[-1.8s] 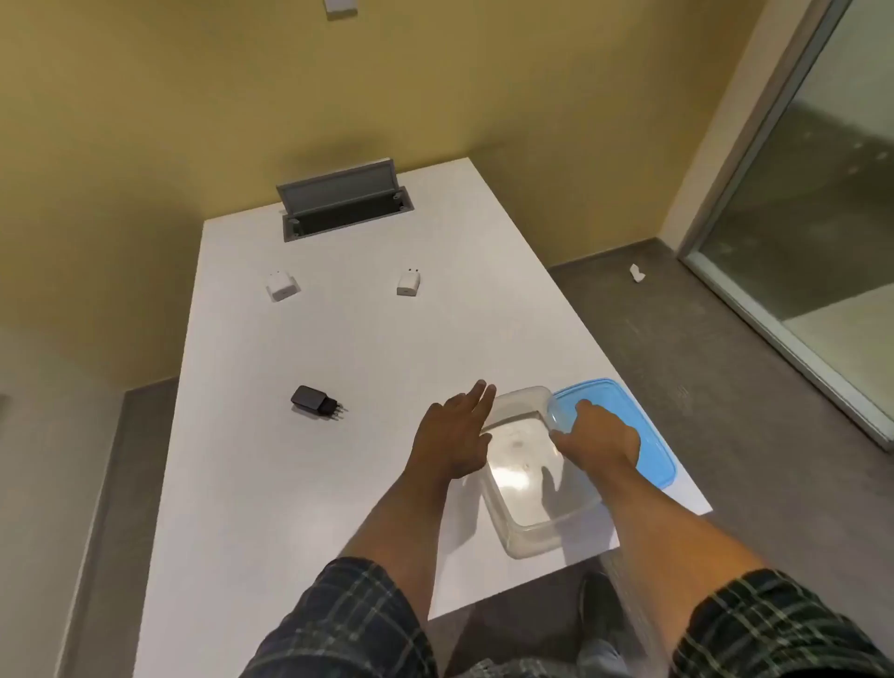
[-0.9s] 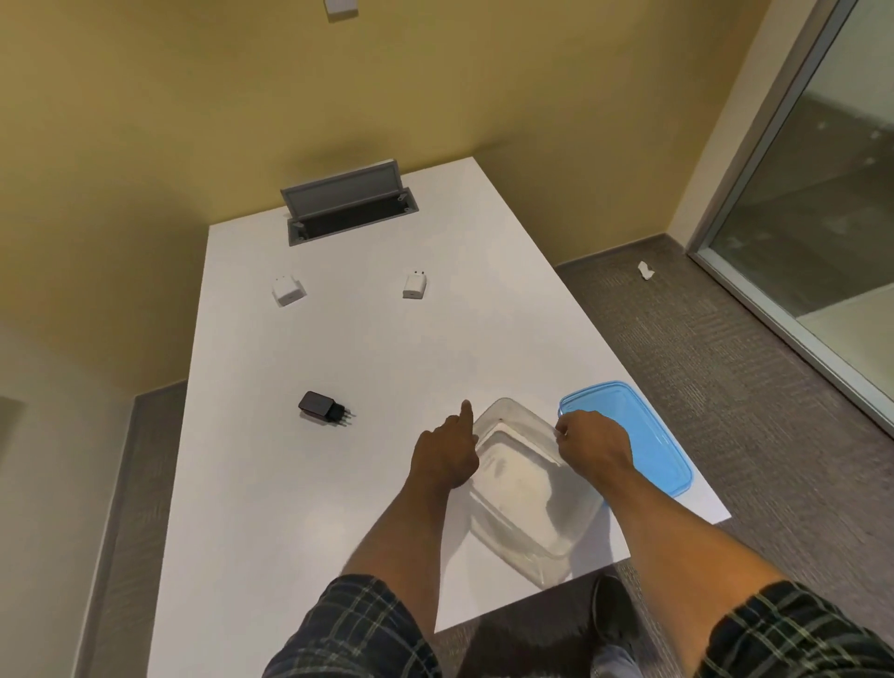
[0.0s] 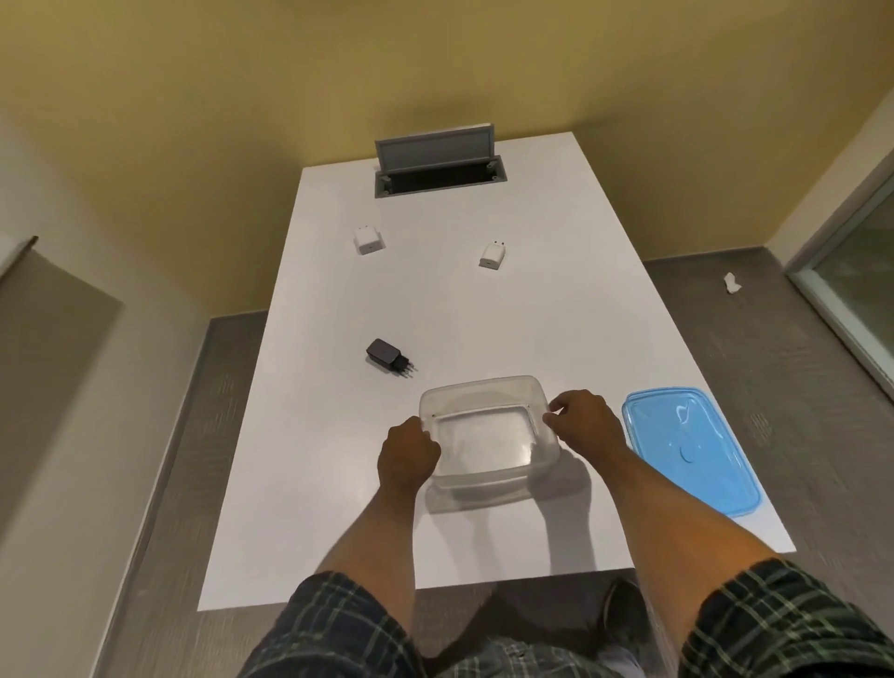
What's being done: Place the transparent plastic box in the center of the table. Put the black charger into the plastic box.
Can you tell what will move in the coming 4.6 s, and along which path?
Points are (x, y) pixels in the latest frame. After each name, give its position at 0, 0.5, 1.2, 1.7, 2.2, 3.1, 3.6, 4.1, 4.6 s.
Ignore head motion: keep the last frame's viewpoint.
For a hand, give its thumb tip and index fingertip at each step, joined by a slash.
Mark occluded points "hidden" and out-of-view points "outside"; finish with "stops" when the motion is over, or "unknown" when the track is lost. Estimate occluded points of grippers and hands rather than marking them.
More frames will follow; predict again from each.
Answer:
transparent plastic box: (487, 435) (498, 450) (499, 458) stops
black charger: (387, 355) (387, 355) (387, 355) (387, 355) (387, 355) (387, 355) (386, 353) (401, 362) (430, 367)
left hand: (419, 443)/(423, 442) (432, 453)/(432, 452) (434, 456)/(430, 458) (439, 445)/(432, 455) (403, 408)/(405, 393) (393, 379)/(403, 350) (389, 383)/(399, 353) (394, 371)/(393, 358) (436, 361)/(429, 347)
right hand: (549, 418)/(550, 410) (568, 439)/(562, 434) (573, 446)/(569, 442) (559, 435)/(565, 418) (532, 394)/(521, 378) (519, 411)/(499, 401) (517, 413)/(492, 397) (517, 416)/(495, 395) (524, 422)/(509, 394)

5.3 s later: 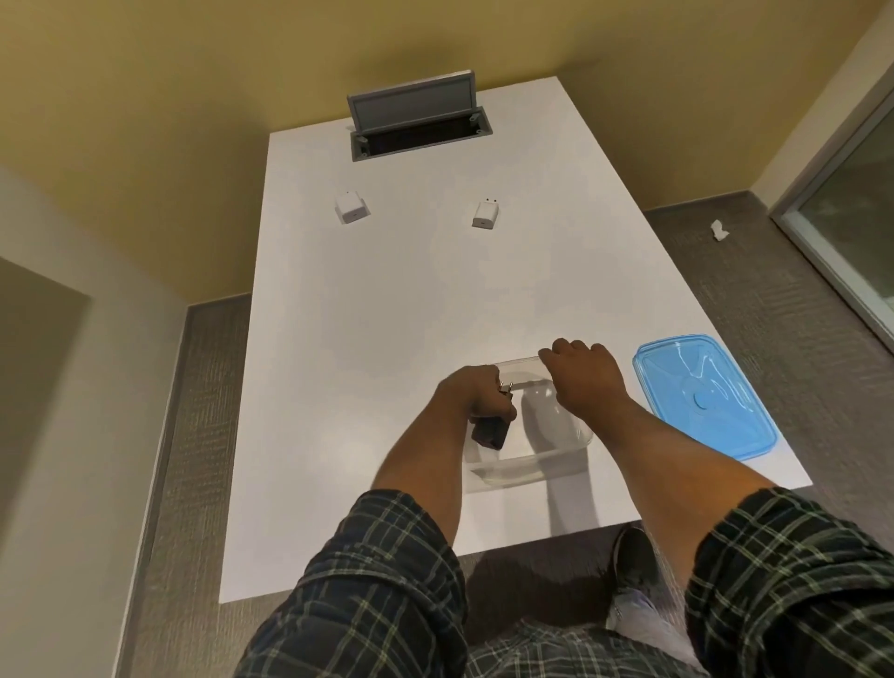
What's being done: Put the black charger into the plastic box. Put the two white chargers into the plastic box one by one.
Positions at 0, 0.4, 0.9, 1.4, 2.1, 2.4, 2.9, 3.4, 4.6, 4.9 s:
black charger: (492, 425) (493, 442) hidden hidden (488, 457) (485, 454) (476, 440) stops
left hand: (509, 416)/(497, 398) (497, 423)/(500, 393) (493, 423)/(492, 410) (492, 425)/(488, 415) (481, 428)/(481, 421) (482, 420)/(481, 418) (462, 361)/(446, 383) (434, 343)/(412, 316) (446, 324)/(424, 301) (450, 317)/(424, 294)
right hand: (574, 382)/(557, 368) (574, 375)/(556, 365) (567, 367)/(549, 357) (566, 371)/(552, 364) (568, 372)/(556, 369) (567, 372)/(555, 367) (565, 376)/(546, 356) (535, 334)/(541, 301) (483, 280)/(488, 239) (476, 273)/(482, 224)

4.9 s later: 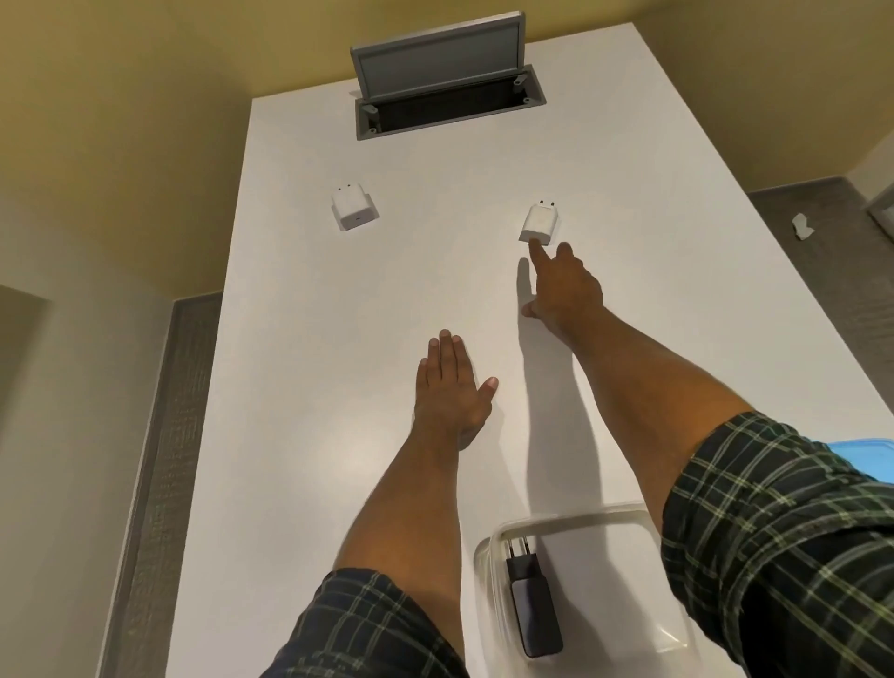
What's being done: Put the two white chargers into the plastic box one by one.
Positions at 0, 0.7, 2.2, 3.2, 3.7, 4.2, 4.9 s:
white charger: (539, 222) (539, 213) (584, 412) (569, 530) (564, 573) (562, 569) (575, 575)
left hand: (487, 379)/(450, 340) (489, 370)/(454, 328) (441, 493)/(428, 440) (456, 590)/(446, 519) (460, 594)/(447, 523) (460, 598)/(449, 525) (471, 584)/(449, 518)
right hand: (527, 315)/(538, 244) (509, 278)/(527, 240) (576, 441)/(572, 404) (589, 609)/(568, 547) (580, 615)/(578, 567) (566, 600)/(578, 557) (550, 583)/(581, 603)

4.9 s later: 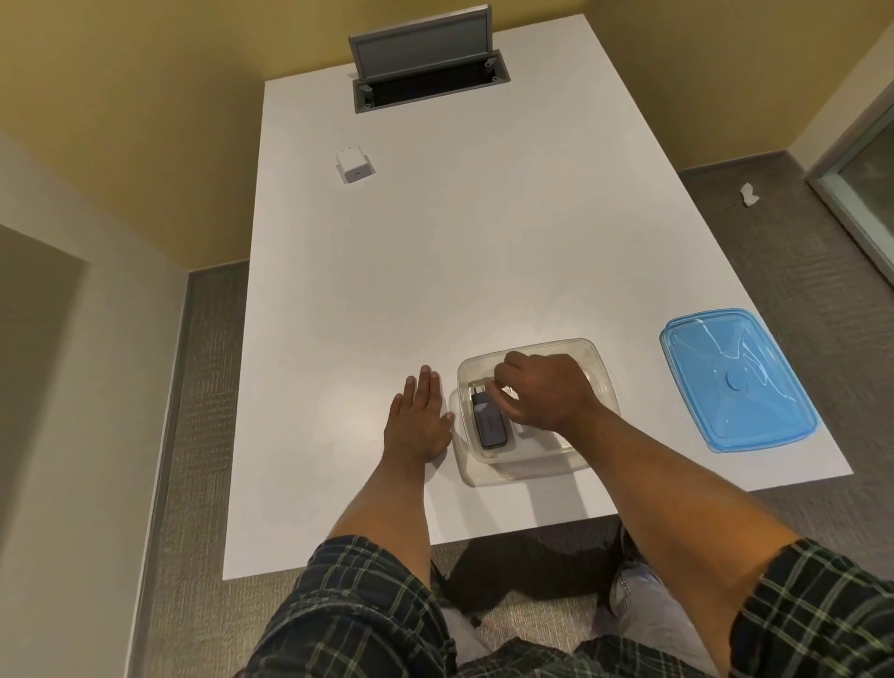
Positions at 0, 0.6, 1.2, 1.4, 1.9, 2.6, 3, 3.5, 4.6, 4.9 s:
white charger: (353, 165) (353, 165) (353, 165) (353, 165) (353, 165) (348, 156) (354, 161) (372, 170) (486, 253) (507, 340)
left hand: (447, 411)/(431, 372) (427, 355)/(410, 320) (404, 310)/(385, 285) (401, 294)/(382, 273) (393, 274)/(375, 255) (389, 263)/(374, 245) (391, 267)/(374, 250) (394, 271)/(377, 256) (421, 378)/(399, 349) (425, 413)/(404, 379)
right hand: (493, 376)/(511, 387) (475, 294)/(482, 261) (412, 250)/(411, 217) (398, 231)/(395, 197) (371, 203)/(359, 165) (351, 185)/(349, 172) (361, 179)/(355, 183) (375, 170)/(371, 147) (484, 229)/(472, 245) (487, 339)/(493, 334)

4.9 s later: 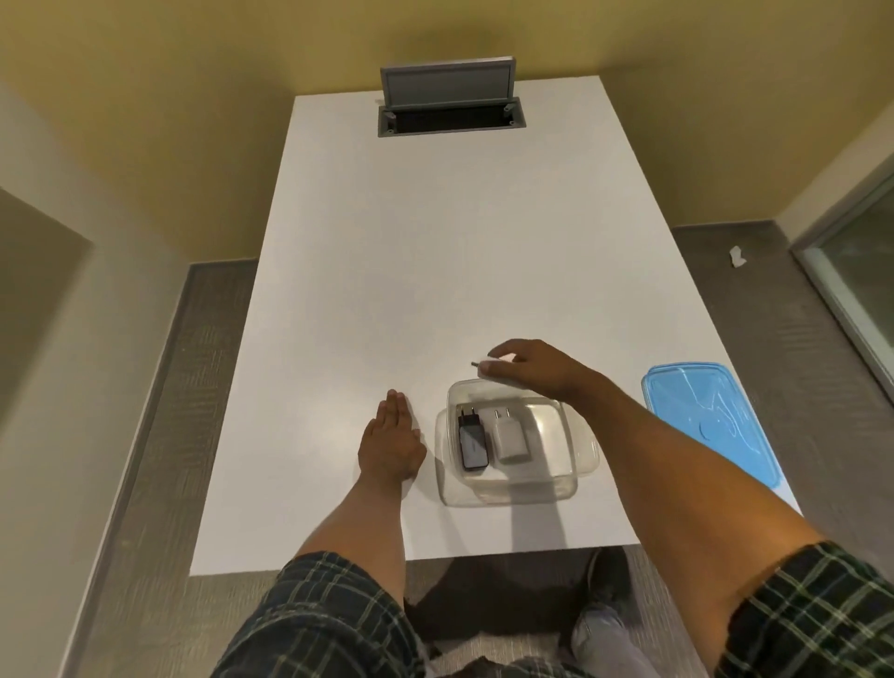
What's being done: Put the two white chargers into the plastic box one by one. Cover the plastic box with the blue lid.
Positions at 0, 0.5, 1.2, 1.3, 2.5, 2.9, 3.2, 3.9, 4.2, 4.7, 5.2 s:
white charger: (500, 368) (542, 416) (541, 439) (541, 440) (540, 442) (549, 435) stops
blue plastic lid: (711, 422) (711, 422) (711, 422) (711, 422) (711, 422) (711, 422) (711, 422) (711, 422) (680, 430) (676, 425) (624, 320)
left hand: (412, 430)/(396, 394) (418, 449)/(401, 409) (428, 457)/(401, 412) (428, 457)/(402, 411) (419, 441)/(402, 414) (435, 365)/(434, 382) (537, 328)/(527, 343) (655, 440)/(675, 404) (640, 435)/(662, 413) (644, 415)/(658, 400) (662, 331)/(624, 287)
right hand: (481, 364)/(487, 361) (518, 426)/(531, 401) (541, 430)/(546, 420) (542, 431)/(546, 422) (536, 426)/(544, 420) (547, 385)/(553, 392) (628, 346)/(627, 344) (661, 451)/(688, 446) (666, 440)/(678, 441) (661, 432)/(669, 436) (699, 333)/(695, 335)

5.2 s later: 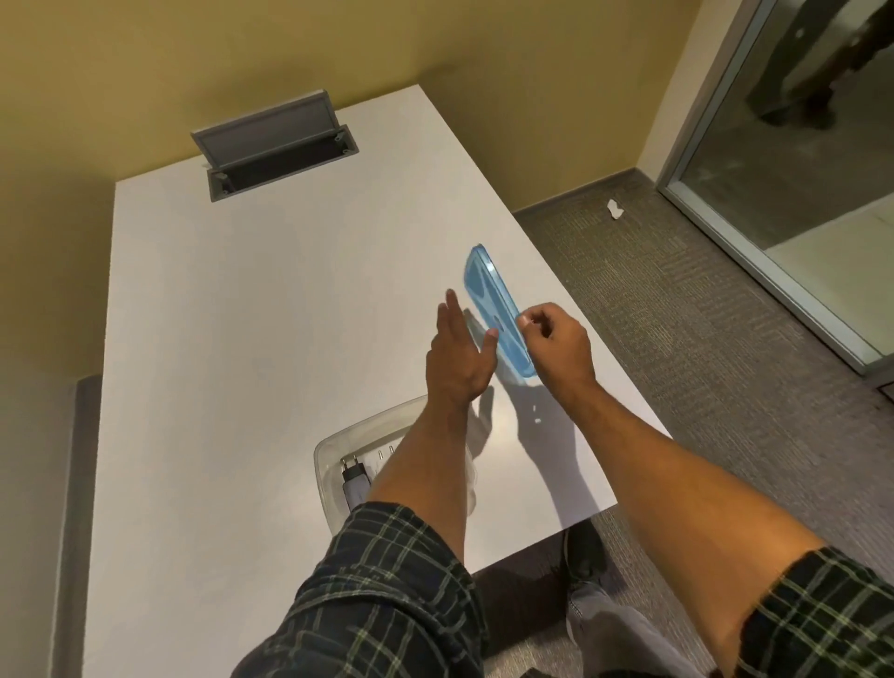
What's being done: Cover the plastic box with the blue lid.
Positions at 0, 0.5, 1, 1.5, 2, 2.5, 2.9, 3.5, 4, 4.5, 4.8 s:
blue plastic lid: (499, 312) (467, 310) (402, 360) (399, 436) (389, 454) (395, 459) stops
left hand: (495, 327)/(453, 295) (418, 318)/(421, 329) (362, 328)/(375, 331) (367, 408)/(333, 427) (332, 433)/(318, 440) (339, 443)/(324, 445) (342, 456)/(327, 440) (362, 491)/(339, 423) (353, 562)/(344, 421) (345, 559)/(341, 419) (345, 559)/(341, 418)
right hand: (524, 321)/(522, 324) (523, 315)/(513, 318) (466, 319)/(463, 337) (436, 410)/(452, 413) (423, 444)/(458, 439) (427, 448)/(464, 434) (435, 444)/(468, 439) (446, 442)/(435, 400) (458, 510)/(423, 402) (461, 513)/(411, 394) (464, 509)/(412, 391)

